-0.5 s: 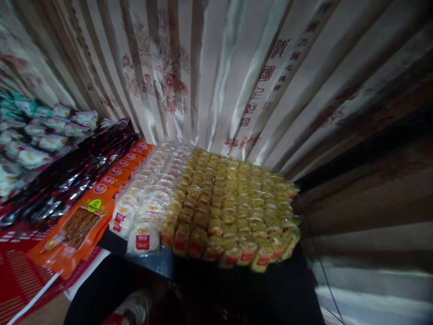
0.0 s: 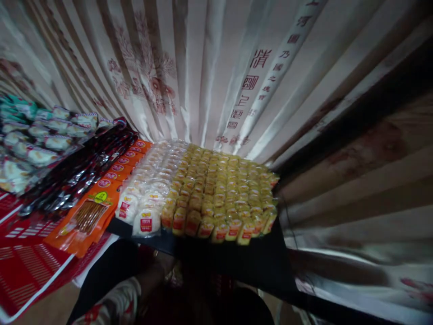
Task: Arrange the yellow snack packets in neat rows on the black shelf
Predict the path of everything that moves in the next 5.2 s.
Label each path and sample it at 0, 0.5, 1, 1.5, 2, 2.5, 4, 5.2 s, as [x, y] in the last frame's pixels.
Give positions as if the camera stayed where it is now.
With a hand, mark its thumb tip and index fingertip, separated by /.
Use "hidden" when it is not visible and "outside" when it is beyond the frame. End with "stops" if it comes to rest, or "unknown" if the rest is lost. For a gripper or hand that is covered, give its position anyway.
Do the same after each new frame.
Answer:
yellow snack packet with red label: hidden [185, 259] [190, 291] [203, 299] [254, 243] [279, 193] [279, 187] [273, 187]

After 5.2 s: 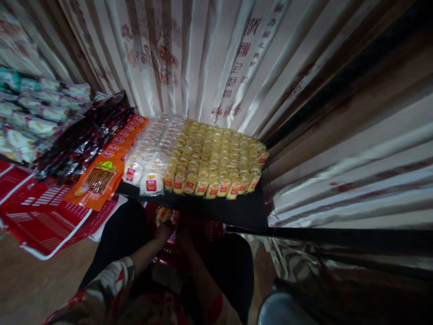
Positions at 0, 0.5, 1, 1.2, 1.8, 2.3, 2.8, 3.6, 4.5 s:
yellow snack packet with red label: hidden hidden hidden [177, 227] [208, 224] [261, 172] [271, 155] [263, 163] [260, 164]

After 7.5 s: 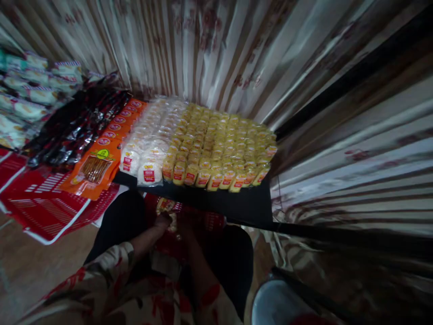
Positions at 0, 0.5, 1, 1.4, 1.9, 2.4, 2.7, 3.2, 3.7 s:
yellow snack packet with red label: [173, 221] [176, 217] [180, 224] [188, 220] [200, 216] [215, 213] [233, 190] [282, 154] [277, 159]
left hand: [170, 222]/[172, 221] [175, 224]/[173, 214] [177, 225]/[173, 224] [179, 226]/[174, 220] [193, 231]/[189, 225] [223, 223]/[222, 201] [246, 197]/[243, 181] [294, 156]/[299, 147] [285, 161]/[290, 160]
right hand: [177, 217]/[173, 216] [185, 226]/[180, 217] [182, 244]/[181, 222] [188, 242]/[187, 222] [203, 235]/[205, 218] [228, 230]/[225, 217] [264, 204]/[264, 190] [262, 183]/[270, 171] [259, 183]/[272, 171]

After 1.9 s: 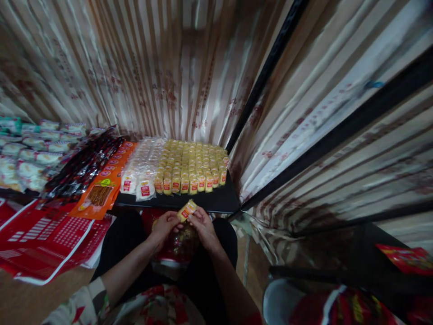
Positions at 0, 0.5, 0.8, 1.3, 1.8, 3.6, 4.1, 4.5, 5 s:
yellow snack packet with red label: [187, 211] [196, 205] [205, 187] [230, 161] [230, 165] stops
left hand: [183, 218]/[181, 216] [200, 203]/[199, 193] [210, 185]/[208, 178] [232, 159]/[234, 154] [233, 164]/[235, 163] unknown
right hand: [190, 215]/[190, 207] [202, 203]/[201, 201] [222, 188]/[223, 182] [223, 179]/[226, 172] [221, 180]/[227, 172] [172, 235]/[170, 236] unknown

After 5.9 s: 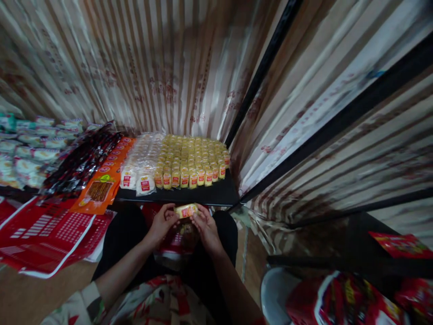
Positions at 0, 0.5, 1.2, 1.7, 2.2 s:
yellow snack packet with red label: [187, 211] [202, 211] [213, 183] [229, 160] [229, 162]
left hand: [181, 215]/[175, 208] [198, 214]/[198, 207] [216, 177]/[214, 173] [233, 156]/[233, 152] [234, 161]/[235, 158]
right hand: [195, 214]/[195, 206] [207, 209]/[205, 202] [224, 179]/[227, 171] [221, 180]/[225, 171] [220, 181]/[227, 171]

